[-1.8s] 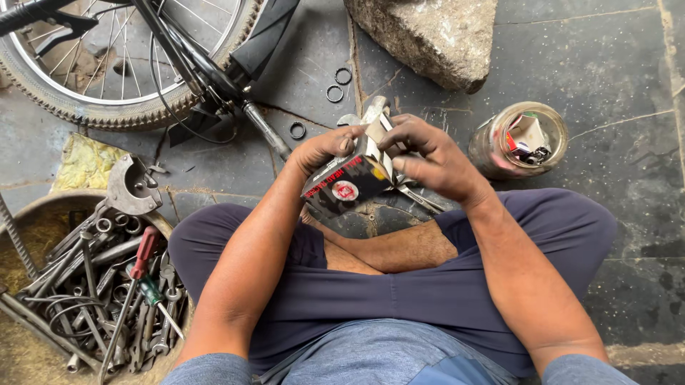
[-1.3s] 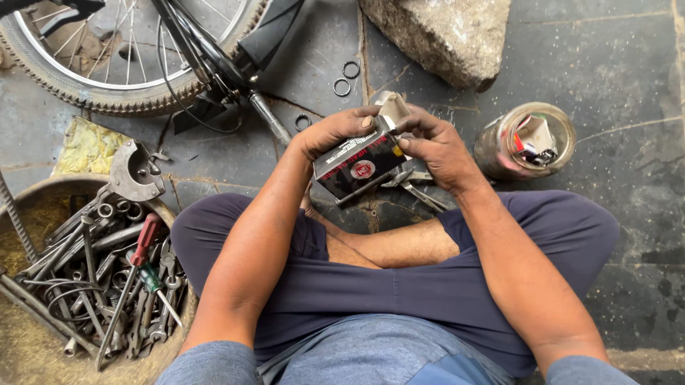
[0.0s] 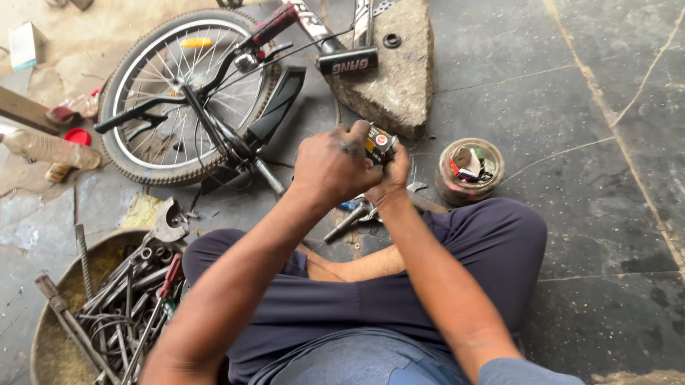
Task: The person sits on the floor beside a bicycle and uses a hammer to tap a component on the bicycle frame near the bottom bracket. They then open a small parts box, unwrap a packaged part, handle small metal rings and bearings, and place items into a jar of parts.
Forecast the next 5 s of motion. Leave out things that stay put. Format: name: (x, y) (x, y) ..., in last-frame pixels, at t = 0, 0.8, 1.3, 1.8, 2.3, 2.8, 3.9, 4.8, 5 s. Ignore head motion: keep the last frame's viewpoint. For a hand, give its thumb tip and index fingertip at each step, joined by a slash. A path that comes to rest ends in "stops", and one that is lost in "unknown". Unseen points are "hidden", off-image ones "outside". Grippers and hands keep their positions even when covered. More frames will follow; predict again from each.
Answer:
black printed parts box: (376, 144) (355, 203) (295, 195) stops
brown cardboard box: hidden (404, 135) (330, 167) (332, 169) (329, 166) (333, 172) (332, 173) (394, 217) (398, 225)
silvery printed plastic packet: hidden hidden hidden hidden (349, 164) (348, 169) hidden (419, 160) (416, 163)
left hand: (378, 169)/(358, 140) (352, 204)/(340, 172) (302, 158)/(329, 149) (305, 167)/(345, 154) (295, 166)/(346, 148) (296, 165)/(342, 142) (298, 162)/(347, 143) (403, 207)/(398, 201) (410, 213)/(394, 198)
right hand: (397, 133)/(371, 125) (442, 130)/(438, 115) (358, 174)/(359, 162) (345, 176)/(358, 165) (340, 194)/(338, 183) (342, 184)/(361, 159) (366, 211)/(361, 191) (436, 137)/(421, 143) (425, 143)/(415, 146)

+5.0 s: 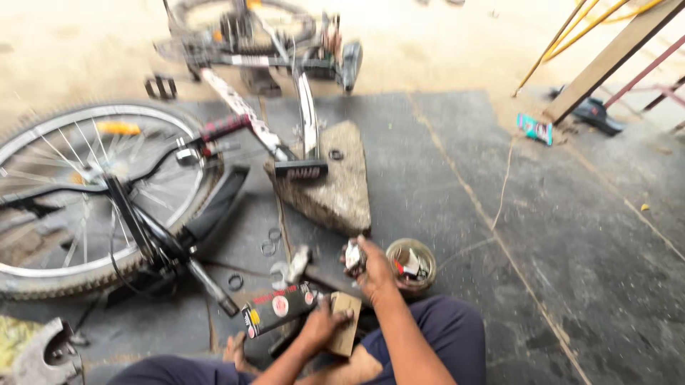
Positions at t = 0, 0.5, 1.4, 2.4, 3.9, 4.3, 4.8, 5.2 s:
silvery printed plastic packet: (354, 257) (311, 255) (318, 261) (328, 272) (308, 265) (309, 261) (314, 263) (310, 268)
left hand: (353, 309)/(333, 293) (313, 265)/(318, 260) (317, 260)/(322, 259) (311, 263)/(319, 256) (300, 256)/(303, 261) (292, 260)/(300, 261) (310, 263)/(302, 258) (292, 254)/(300, 251)
right hand: (361, 237)/(352, 240) (320, 267)/(323, 249) (332, 271)/(332, 268) (329, 251)/(327, 254) (321, 275)/(320, 268) (327, 265)/(328, 259) (331, 261)/(331, 255) (330, 264)/(324, 260)

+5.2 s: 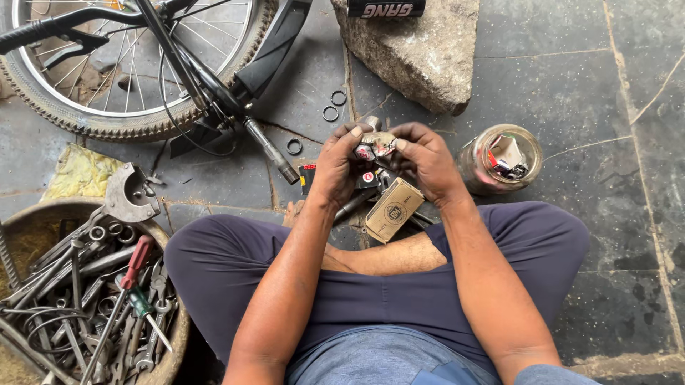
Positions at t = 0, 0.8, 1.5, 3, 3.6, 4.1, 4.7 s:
silvery printed plastic packet: (376, 148) (382, 150) (377, 149) (389, 152) (385, 144) (394, 156) (377, 136)
left hand: (358, 129)/(367, 127) (376, 141)/(372, 147) (365, 131)/(373, 142) (378, 130)/(377, 144) (366, 126)/(369, 143) (378, 132)/(381, 146) (347, 123)/(356, 135)
right hand: (399, 146)/(392, 140) (404, 146)/(402, 145) (408, 138)/(406, 136) (411, 142)/(412, 145) (397, 154)/(399, 144) (380, 164)/(379, 143) (412, 141)/(409, 133)

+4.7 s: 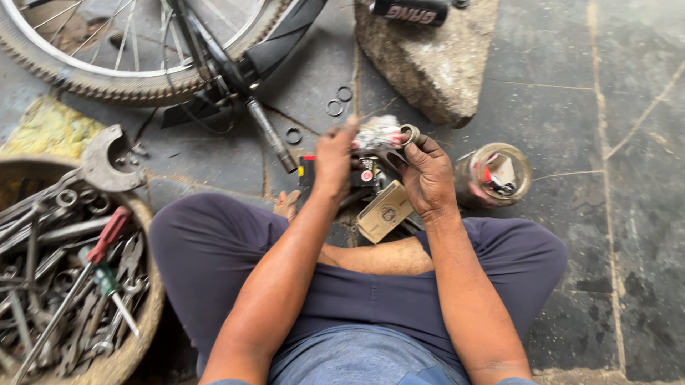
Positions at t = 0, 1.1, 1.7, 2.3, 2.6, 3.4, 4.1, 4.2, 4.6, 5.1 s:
brown cardboard box: (385, 212) (385, 212) (385, 212) (385, 212) (385, 212) (385, 212) (383, 206) (382, 203) (377, 199) (377, 192)
silvery printed plastic packet: (377, 136) (371, 138) (372, 147) (364, 139) (394, 133) (371, 139) hidden hidden hidden hidden
silver bearing ring: (408, 135) (450, 75) stops
silver bearing ring: hidden hidden (402, 145) (460, 94) stops
left hand: (349, 119)/(356, 132) (343, 120)/(350, 131) (351, 117)/(377, 133) (334, 121)/(350, 134) (371, 126)/(372, 128) (373, 139)/(379, 121) (380, 201)/(368, 181) (374, 196)/(365, 182) (370, 176)/(366, 171) (371, 175)/(366, 170)
right hand: (412, 146)/(409, 138) (484, 86)/(488, 83) (407, 160)/(409, 147) (453, 107)/(463, 97) (454, 145)/(452, 137) (408, 163)/(415, 154) (399, 170)/(390, 161) (403, 171)/(400, 164) (384, 227)/(370, 214) (370, 225)/(375, 217)

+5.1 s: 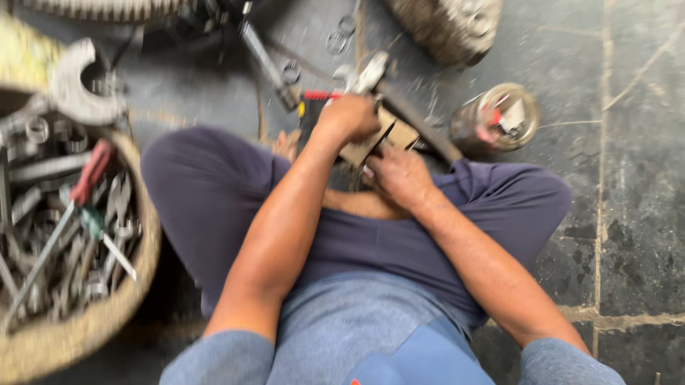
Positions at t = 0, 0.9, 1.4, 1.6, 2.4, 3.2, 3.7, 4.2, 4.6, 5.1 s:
brown cardboard box: (379, 139) (370, 142) (369, 157) (364, 173) stops
silvery printed plastic packet: hidden hidden (359, 132) (379, 134) (371, 130) (371, 126) (365, 120) (363, 121) (373, 123) (369, 120)
red and white plastic packet: hidden hidden (393, 131) (411, 99) (398, 101) (409, 101) (404, 96) (405, 96) (412, 95) (410, 92)
left hand: (371, 123)/(365, 119) (363, 121)/(358, 117) (380, 111)/(387, 111) (398, 111)/(406, 95) (391, 91)/(392, 94) (388, 91)/(392, 99) (380, 83)/(388, 94) (380, 80)/(387, 93) (386, 86)/(391, 96) (382, 82)/(387, 92)
right hand: (370, 175)/(375, 167) (356, 171)/(352, 163) (391, 133)/(401, 121) (414, 117)/(427, 104) (414, 116)/(420, 116) (429, 105)/(429, 101) (445, 96)/(449, 90) (436, 105)/(444, 101) (439, 105)/(444, 88) (432, 104)/(435, 103)

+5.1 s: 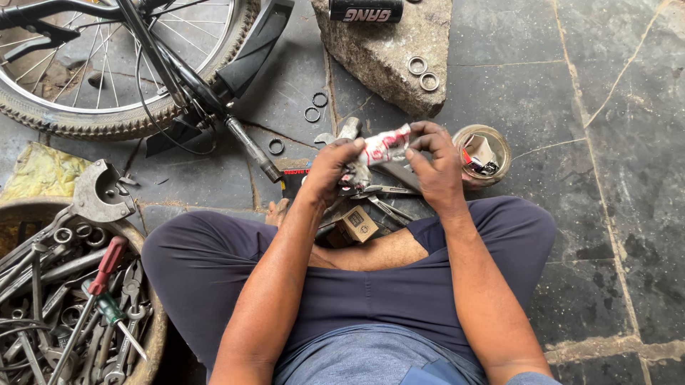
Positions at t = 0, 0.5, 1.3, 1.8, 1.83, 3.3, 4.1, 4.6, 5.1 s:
silvery printed plastic packet: (354, 174) (354, 175) (354, 177) (357, 171) (357, 171) (343, 159) (358, 166) (344, 178) (334, 181)
red and white plastic packet: (386, 144) (385, 145) (386, 148) (388, 142) (387, 142) (369, 129) (383, 127) (352, 148) (349, 149)
silver bearing ring: hidden hidden hidden hidden hidden (455, 119) (424, 40) (424, 40) hidden
left hand: (360, 140)/(368, 147) (358, 141)/(364, 145) (363, 143)/(368, 147) (358, 139)/(364, 143) (359, 139)/(364, 143) (340, 129)/(348, 131) (356, 132)/(365, 133) (342, 146)/(352, 142) (343, 143)/(347, 147)
right hand: (408, 152)/(411, 151) (408, 149)/(411, 147) (409, 151)/(411, 145) (413, 152)/(413, 149) (412, 152)/(413, 147) (447, 122)/(442, 118) (431, 122)/(431, 111) (361, 173)/(360, 151) (357, 165)/(364, 135)

